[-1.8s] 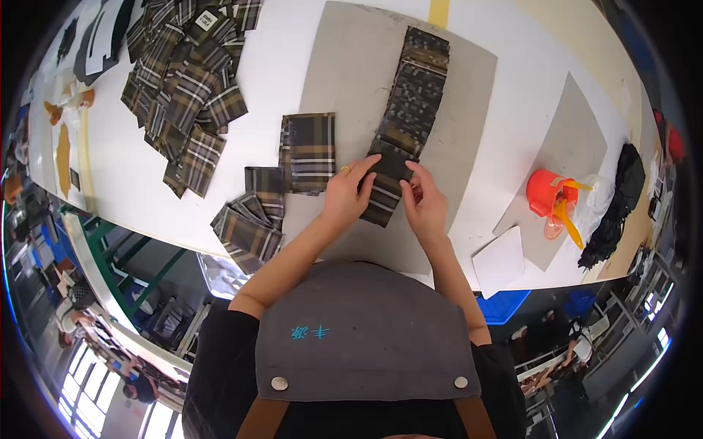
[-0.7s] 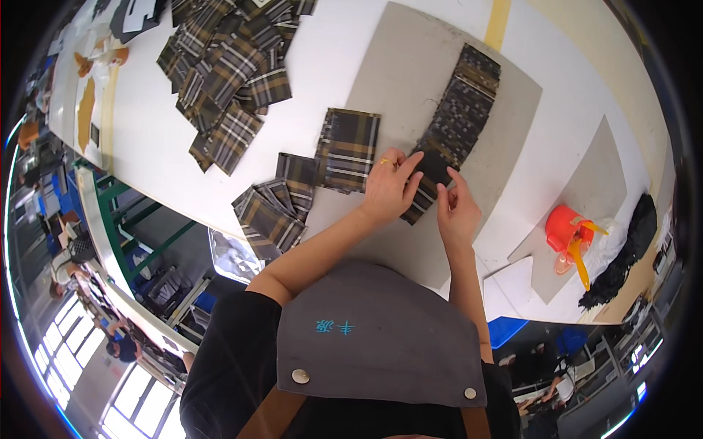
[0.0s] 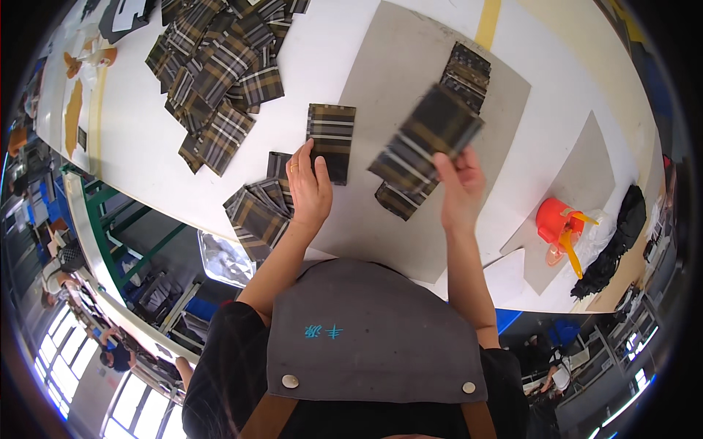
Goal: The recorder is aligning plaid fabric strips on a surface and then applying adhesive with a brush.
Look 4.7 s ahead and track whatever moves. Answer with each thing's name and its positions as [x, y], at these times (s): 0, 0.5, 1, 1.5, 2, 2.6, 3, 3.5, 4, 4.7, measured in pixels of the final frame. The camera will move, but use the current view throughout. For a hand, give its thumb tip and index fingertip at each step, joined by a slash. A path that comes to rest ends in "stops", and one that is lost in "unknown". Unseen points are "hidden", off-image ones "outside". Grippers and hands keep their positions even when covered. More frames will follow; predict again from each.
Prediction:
plaid fabric piece: [426, 140] [411, 191] [413, 188] [412, 186] [418, 179] [418, 179] hidden hidden hidden hidden
plaid fabric piece: [331, 143] [331, 143] [331, 143] [331, 143] [331, 143] [428, 139] [412, 189] [409, 189] [409, 189] [400, 195]
left hand: [320, 160]/[311, 141] [392, 192]/[395, 164] [394, 184]/[403, 167] [396, 184]/[403, 167] [352, 194]/[354, 177] [354, 168]/[356, 153] [385, 195]/[389, 173] [387, 184]/[393, 175] [388, 183]/[395, 173] [361, 201]/[359, 181]
right hand: [436, 153]/[442, 136] [419, 204]/[434, 184] [418, 199]/[434, 172] [418, 197]/[435, 170] [359, 154]/[374, 124] [438, 150]/[444, 135] [421, 204]/[441, 179] [414, 204]/[429, 176] [414, 205]/[428, 178] [408, 199]/[417, 177]

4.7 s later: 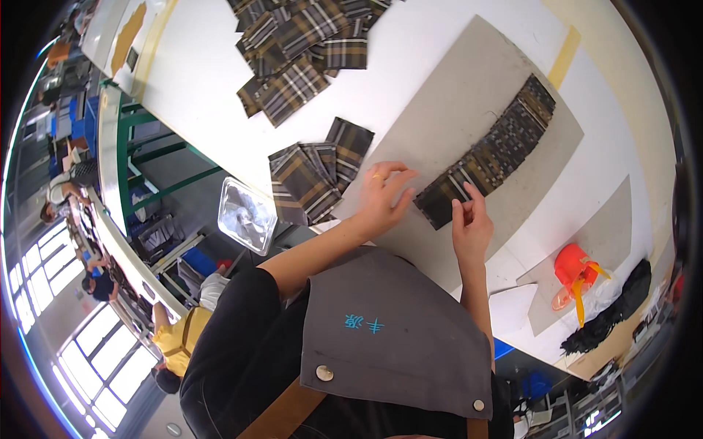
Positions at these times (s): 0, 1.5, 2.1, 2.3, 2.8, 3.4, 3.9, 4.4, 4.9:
plaid fabric piece: [448, 195] [430, 214] [430, 214] [430, 214] [430, 214] [430, 214] [430, 214] hidden hidden
small bunch of plaid fabric pieces: [311, 178] [329, 133] [347, 153] [350, 142] [374, 152] [357, 155] [358, 147] [353, 150] [353, 150]
plaid fabric piece: hidden hidden hidden hidden hidden [407, 199] [401, 203] [416, 233] [468, 224]
left hand: [409, 191]/[414, 171] [299, 122]/[313, 119] [361, 178]/[346, 160] [353, 156]/[345, 146] [373, 179]/[366, 163] [358, 180]/[349, 144] [322, 151]/[314, 135] [405, 184]/[403, 183] [437, 185]/[446, 173]
right hand: [453, 202]/[466, 184] [412, 149]/[422, 127] [398, 176]/[406, 158] [394, 161]/[399, 144] [381, 155]/[382, 161] [448, 177]/[439, 174] [453, 167]/[445, 190] [430, 201]/[430, 194] [458, 207]/[471, 194]

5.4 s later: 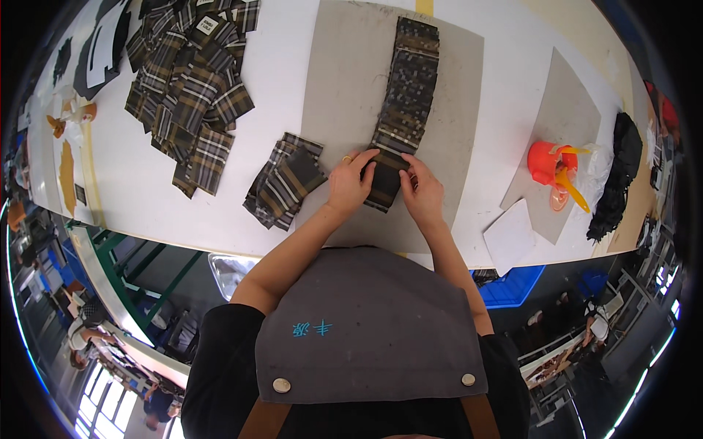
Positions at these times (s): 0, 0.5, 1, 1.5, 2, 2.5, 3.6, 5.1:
small bunch of plaid fabric pieces: [285, 181] [285, 181] [285, 181] [293, 169] [281, 176] stops
plaid fabric piece: [387, 176] [386, 175] [352, 198] [352, 198] hidden hidden hidden hidden
plaid fabric piece: [292, 180] [292, 180] [298, 178] [365, 159] [374, 182] [385, 179] [378, 164] [378, 164]
plaid fabric piece: hidden hidden hidden [306, 172] [306, 172] [306, 172] [306, 172] [307, 198]
left hand: [372, 164]/[375, 151] [377, 164]/[378, 152] [305, 199]/[279, 170] [281, 190]/[275, 177] [363, 184]/[358, 154] [370, 174]/[374, 161] [276, 185]/[275, 172] [277, 190]/[282, 192]
right hand: [401, 173]/[404, 156] [403, 172]/[406, 156] [315, 192]/[319, 193] [386, 162]/[381, 157] [392, 183]/[398, 164] [398, 176]/[404, 158] [334, 163]/[334, 139] [328, 195]/[334, 185]

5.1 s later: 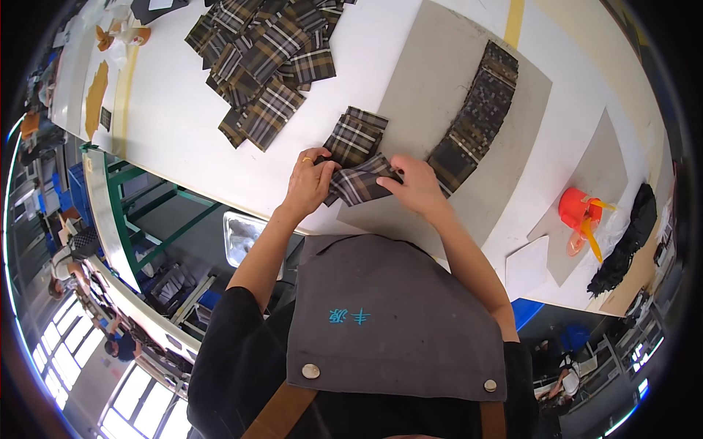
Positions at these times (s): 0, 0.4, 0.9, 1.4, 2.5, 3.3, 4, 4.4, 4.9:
plaid fabric piece: [362, 180] [358, 170] [401, 198] [437, 201] [437, 186] [438, 183] [442, 174] [442, 174] hidden
plaid fabric piece: hidden hidden [342, 148] [342, 148] [342, 148] [342, 148] [344, 149] [455, 165] [430, 193]
left hand: [332, 164]/[334, 168] [330, 164]/[327, 174] [332, 168]/[335, 171] [411, 187]/[405, 175] [424, 174]/[431, 160] [428, 175]/[432, 158] [333, 166]/[319, 145] [332, 166]/[324, 146] [417, 184]/[419, 160]
right hand: [382, 183]/[391, 175] [385, 174]/[395, 155] [414, 213]/[421, 202] [449, 197]/[454, 193] [435, 198]/[451, 173] [439, 196]/[454, 174] [353, 146]/[362, 153] [459, 169]/[461, 165] [441, 196]/[457, 178]

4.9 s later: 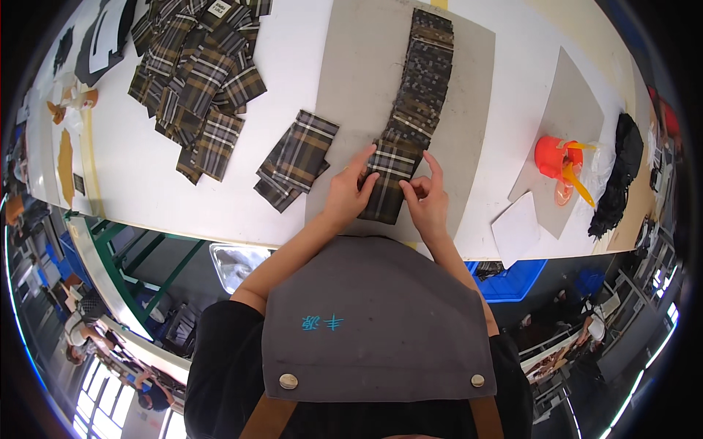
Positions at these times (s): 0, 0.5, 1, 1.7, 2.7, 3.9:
plaid fabric piece: [304, 150] [304, 150] [304, 150] [304, 150] [341, 175] [393, 141]
left hand: [375, 175]/[371, 150] [380, 167]/[384, 154] [382, 165]/[384, 152] [385, 166]/[387, 152] [291, 172]/[284, 157] [319, 152]/[337, 162]
right hand: [403, 181]/[415, 158] [402, 182]/[408, 161] [403, 182]/[412, 159] [403, 181]/[415, 156] [370, 155]/[371, 146] [361, 169]/[368, 175]

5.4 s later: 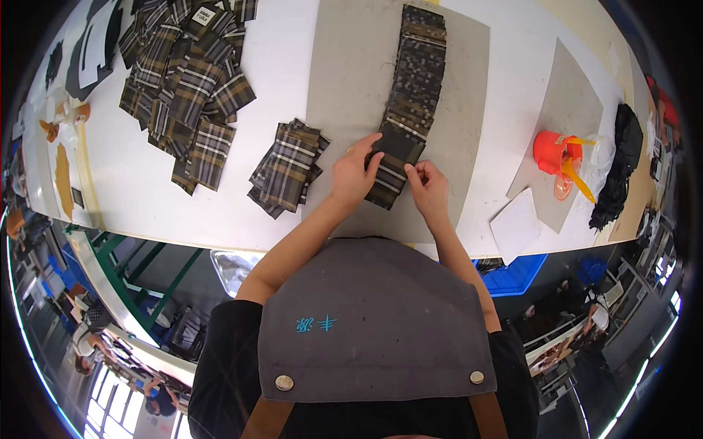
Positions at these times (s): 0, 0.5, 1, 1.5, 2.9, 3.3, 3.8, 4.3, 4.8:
plaid fabric piece: [290, 167] [290, 167] [290, 167] [290, 167] [322, 190] [313, 193] [338, 219] [380, 182] [390, 171]
plaid fabric piece: hidden hidden hidden hidden [307, 118] [300, 146] [279, 156] stops
left hand: [380, 155]/[377, 135] [382, 154]/[381, 142] [382, 152]/[382, 141] [384, 152]/[382, 140] [269, 183]/[267, 169] [261, 166]/[301, 151] [259, 144]/[252, 141] [367, 176]/[363, 164] [374, 165]/[382, 151]
right hand: [406, 167]/[412, 174] [407, 164]/[414, 172] [408, 163]/[414, 172] [409, 163]/[416, 165] [338, 180]/[325, 173] [318, 206]/[300, 192] [359, 222]/[339, 206] [396, 184]/[404, 166] [402, 176]/[405, 154]

